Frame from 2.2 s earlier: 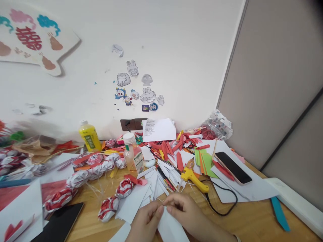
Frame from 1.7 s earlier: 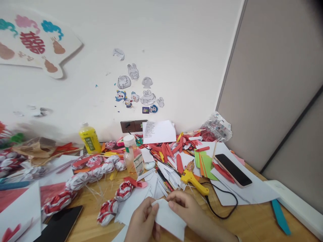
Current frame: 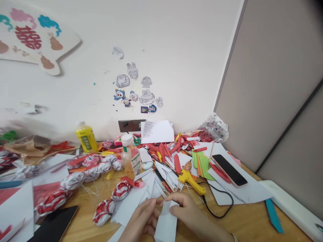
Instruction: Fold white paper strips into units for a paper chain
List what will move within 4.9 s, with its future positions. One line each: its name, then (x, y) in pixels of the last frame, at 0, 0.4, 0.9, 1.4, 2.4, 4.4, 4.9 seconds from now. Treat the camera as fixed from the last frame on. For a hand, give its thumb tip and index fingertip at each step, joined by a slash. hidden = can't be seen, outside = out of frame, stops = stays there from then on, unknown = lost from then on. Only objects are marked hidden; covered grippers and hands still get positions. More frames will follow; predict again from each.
folded white paper strip: (167, 222) (160, 220) (161, 225) (160, 223) (160, 222) (159, 216) (164, 218)
left hand: (159, 201)/(165, 207) (167, 210)/(166, 215) (167, 210)/(165, 219) (165, 209)/(164, 216) (166, 210)/(167, 217) unknown
right hand: (172, 210)/(162, 205) (167, 198)/(159, 200) (163, 211)/(161, 205) (164, 206)/(162, 206) (165, 204)/(167, 209) (164, 211)/(167, 217) (166, 207)/(166, 211)

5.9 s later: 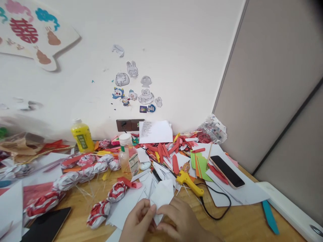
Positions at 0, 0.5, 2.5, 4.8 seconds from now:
left hand: (157, 204)/(154, 215) (156, 202)/(153, 215) (162, 209)/(157, 220) unknown
right hand: (159, 226)/(157, 216) (162, 222)/(156, 217) (164, 213)/(159, 206) (178, 189)/(175, 182)

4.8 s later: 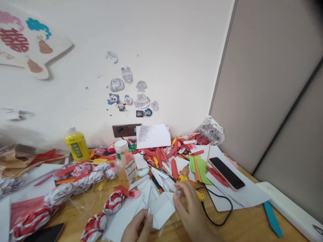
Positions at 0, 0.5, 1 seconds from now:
right hand: (177, 196)/(175, 188) (167, 202)/(165, 207) (167, 199)/(163, 204)

